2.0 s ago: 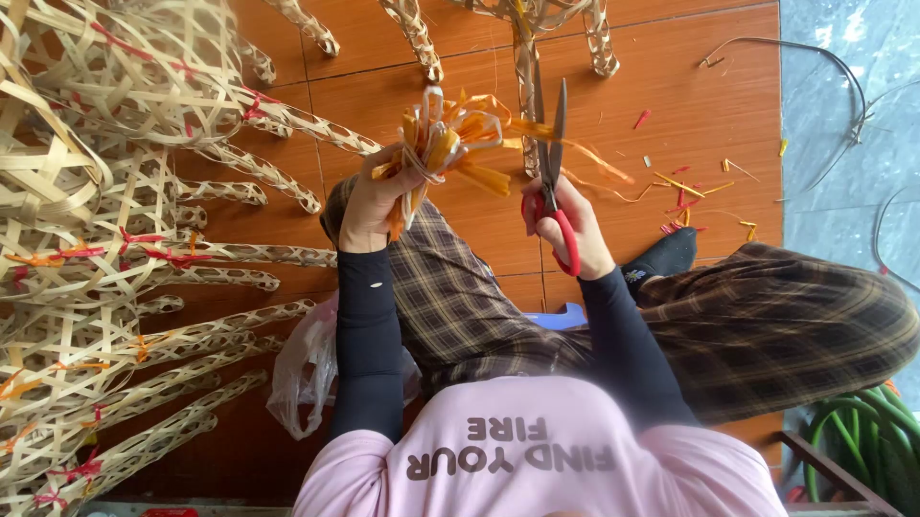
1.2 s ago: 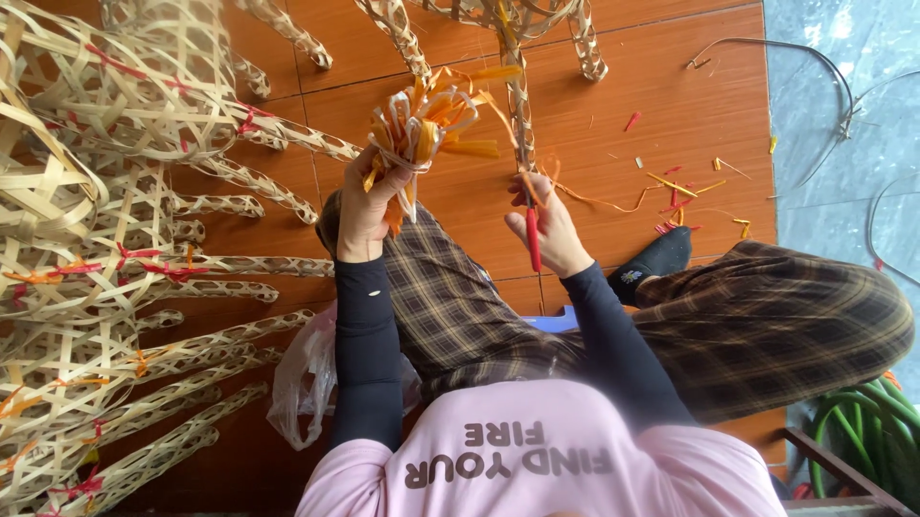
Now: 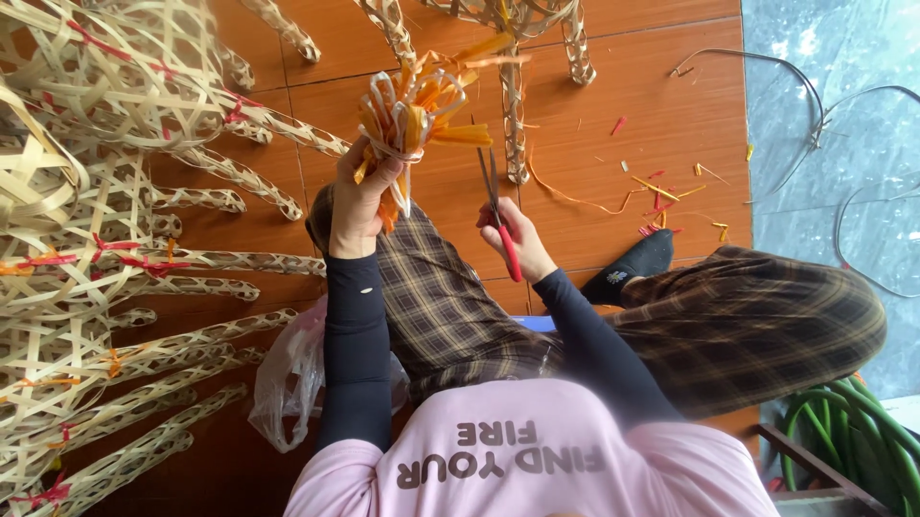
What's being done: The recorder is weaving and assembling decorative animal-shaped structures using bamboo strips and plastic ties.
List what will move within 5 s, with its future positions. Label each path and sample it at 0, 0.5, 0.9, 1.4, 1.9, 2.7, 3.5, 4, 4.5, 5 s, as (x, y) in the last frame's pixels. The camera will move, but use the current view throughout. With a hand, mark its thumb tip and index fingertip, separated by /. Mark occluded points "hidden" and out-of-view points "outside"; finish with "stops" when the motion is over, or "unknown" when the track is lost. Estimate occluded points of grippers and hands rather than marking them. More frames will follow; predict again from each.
red-handled scissors: (499, 220) (512, 204) (516, 204) (533, 187) (537, 190) (493, 253) (525, 272) (510, 259) stops
bundle of orange plastic ties: (407, 121) (427, 137) (435, 148) (458, 177) (458, 179) (164, 357) (280, 366) hidden hidden hidden
orange plastic tie strip: hidden hidden hidden hidden (563, 144) (563, 144) (563, 144) (563, 144) (549, 162) (570, 157)
left hand: (397, 162)/(394, 130) (415, 175)/(415, 146) (421, 180)/(421, 153) (443, 205)/(448, 174) (443, 205)/(451, 176) (154, 398)/(151, 396) (278, 355)/(258, 360) (307, 374)/(308, 381) (505, 172)/(510, 148) (552, 157)/(544, 173)
right hand: (481, 230)/(483, 212) (497, 223)/(494, 198) (500, 223)/(494, 197) (530, 213)/(508, 182) (531, 210)/(512, 186) (488, 241)/(492, 232) (505, 255)/(507, 254) (536, 197)/(534, 200) (540, 201)/(541, 202) (603, 139)/(597, 126)

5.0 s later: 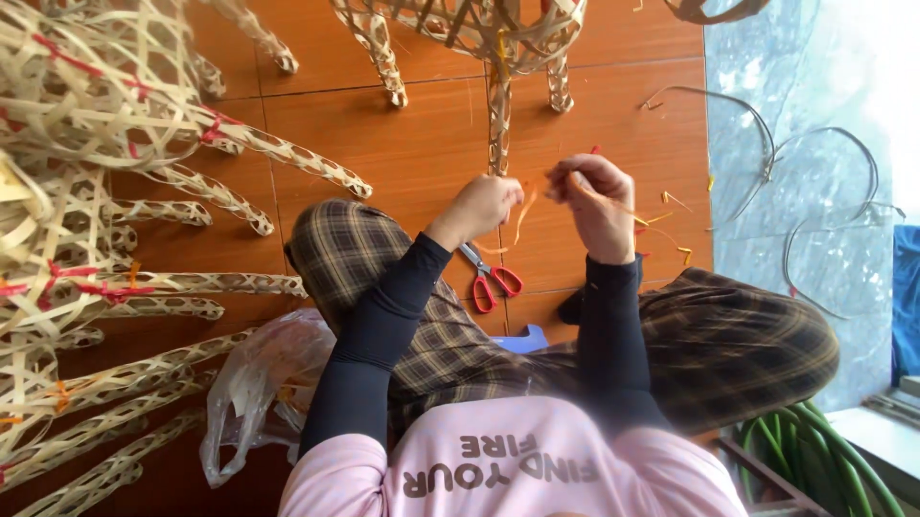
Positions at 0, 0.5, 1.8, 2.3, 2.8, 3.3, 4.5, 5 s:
woven bamboo animal frame: (467, 29) (467, 29) (490, 3) (499, 14) (497, 18) (486, 22) (484, 28) (487, 31)
orange plastic tie strip: (539, 190) (561, 137) (540, 82) (541, 91) (535, 92) (529, 97) (527, 104) (532, 97)
left hand: (523, 189)/(515, 204) (514, 160)/(504, 154) (523, 55)/(510, 42) (529, 67)/(518, 62) (525, 72)/(515, 63) (521, 75)/(513, 59) (523, 63)/(516, 56) (526, 88)/(532, 66)
right hand: (569, 178)/(563, 166) (572, 157)/(564, 142) (552, 76)/(554, 73) (564, 81)/(535, 90) (558, 84)/(526, 84) (553, 87)/(521, 92) (555, 85)/(542, 66) (557, 94)/(548, 82)

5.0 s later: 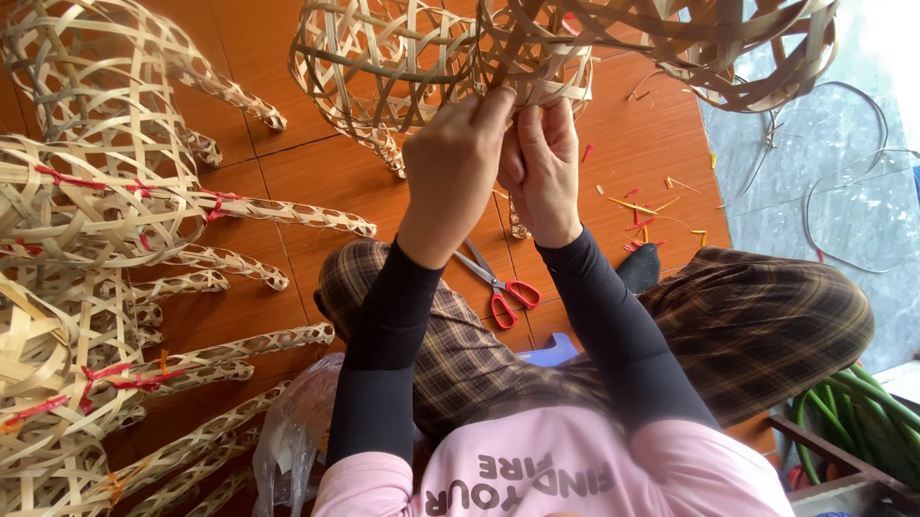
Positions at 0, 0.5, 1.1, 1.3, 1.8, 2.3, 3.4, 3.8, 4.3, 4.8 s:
woven bamboo animal frame: (453, 60) (457, 63) (445, 70) (454, 74) (447, 73) (441, 71) (445, 79) (453, 83) stops
orange plastic tie strip: (512, 112) (520, 114) (518, 140) (520, 140) (537, 147) (531, 156) (546, 139) (527, 140) (528, 146) (566, 143)
left hand: (502, 111)/(503, 89) (508, 120)/(511, 101) (496, 151)/(488, 146) (499, 184)/(491, 182) (531, 169)/(530, 154) (513, 169)/(513, 165) (516, 181)/(497, 191) (525, 161)/(523, 156) (523, 148)/(518, 137) (527, 164)/(528, 152)
right hand: (535, 110)/(524, 99) (536, 112)/(522, 100) (542, 143)/(544, 119) (538, 135)/(551, 137) (533, 184)/(540, 178) (541, 168)/(540, 159) (556, 132)/(561, 133) (536, 175)/(544, 158) (530, 183)/(540, 181) (556, 157)/(546, 135)

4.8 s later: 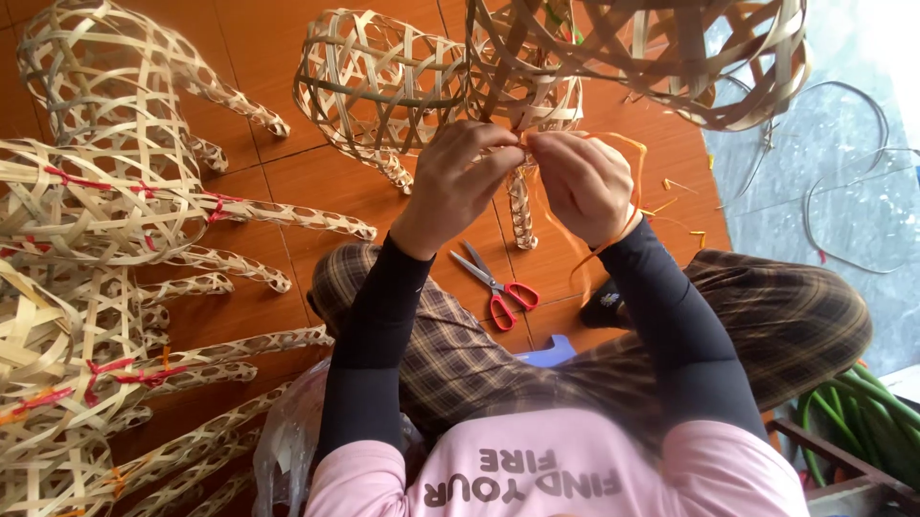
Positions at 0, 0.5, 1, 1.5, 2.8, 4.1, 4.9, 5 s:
red-handled scissors: (497, 289) (497, 289) (497, 289) (497, 289) (495, 280) (520, 159) (560, 253) (554, 254)
woven bamboo animal frame: (448, 83) (447, 91) (447, 86) (440, 79) (477, 80) (449, 34) (473, 59) (473, 59)
orange plastic tie strip: (553, 141) (559, 147) (560, 134) (539, 149) (467, 99) (449, 100) (445, 179) (479, 183)
left hand: (517, 162)/(517, 150) (509, 151)/(506, 132) (507, 159)/(490, 131) (484, 150)/(483, 147) (472, 125)/(476, 122) (441, 117)/(455, 121) (455, 157)/(453, 158) (481, 183)/(480, 181)
right hand: (544, 155)/(533, 133) (524, 158)/(521, 141) (521, 151)/(521, 144) (542, 158)/(548, 152) (504, 300)/(509, 284) (540, 191)/(514, 178) (555, 253)/(559, 250) (526, 219)/(522, 201)

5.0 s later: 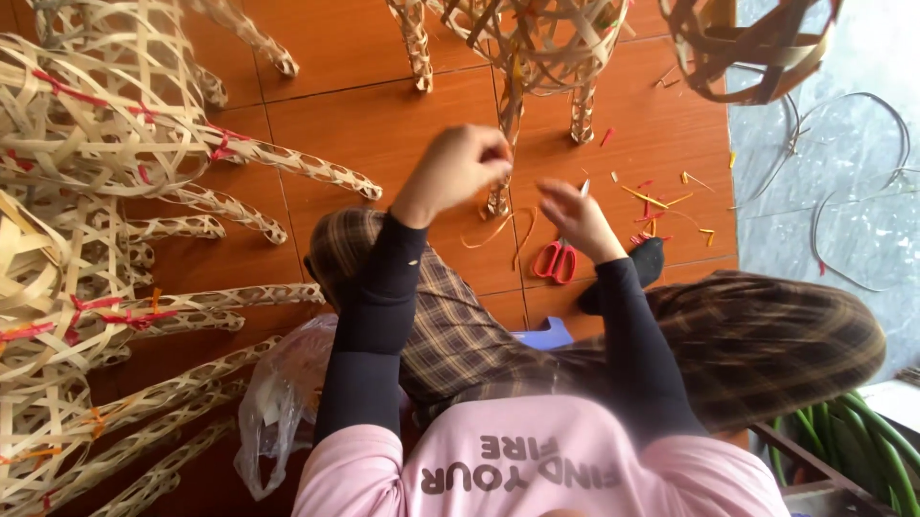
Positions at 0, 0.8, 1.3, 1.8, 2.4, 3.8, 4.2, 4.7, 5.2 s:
woven bamboo animal frame: (520, 29) (529, 24) (527, 39) (537, 41) (551, 37) (535, 47) (533, 52) (534, 56) (547, 44)
orange plastic tie strip: (506, 164) (578, 136) (590, 127) (565, 152) (586, 146) (668, 89) (656, 80) (646, 88) (628, 92)
left hand: (508, 164)/(507, 162) (551, 85)/(559, 83) (583, 87)/(587, 89) (586, 85)/(594, 80) (597, 79)/(599, 57) (609, 88)/(622, 79) (613, 95)/(632, 69) (609, 109)/(623, 88) (600, 90)/(596, 83)
right hand: (543, 207)/(541, 188) (594, 152)/(603, 144) (589, 161)/(596, 160) (551, 170)/(559, 169) (568, 167)/(577, 162) (678, 99)/(684, 111) (677, 84)/(694, 80) (663, 81)/(652, 92) (654, 78)/(631, 106)

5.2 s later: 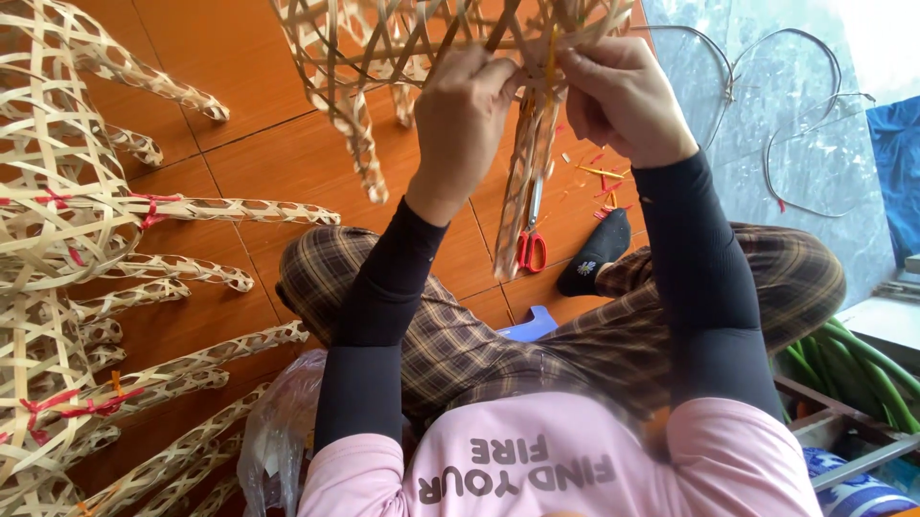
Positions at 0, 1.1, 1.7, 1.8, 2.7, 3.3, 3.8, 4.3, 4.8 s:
woven bamboo animal frame: (453, 36) (457, 65) (461, 65) (464, 67) (439, 98) (447, 96) (452, 88) stops
orange plastic tie strip: (546, 69) (553, 127) (553, 149) (555, 144) (535, 160) (533, 158) (547, 166) (548, 160) (598, 140)
left hand: (519, 73)/(513, 66) (554, 123)/(551, 116) (546, 141)/(536, 137) (550, 137)/(541, 135) (529, 155)/(535, 151) (518, 172)/(511, 166) (540, 165)/(531, 152) (539, 169)/(544, 150) (537, 163)/(542, 150)
right hand: (569, 50)/(553, 82) (548, 156)/(546, 149) (560, 143)/(559, 139) (552, 144)/(560, 135) (574, 130)/(579, 135) (571, 177)/(574, 165) (546, 185)/(556, 177) (553, 186)/(549, 189) (660, 138)/(667, 145)

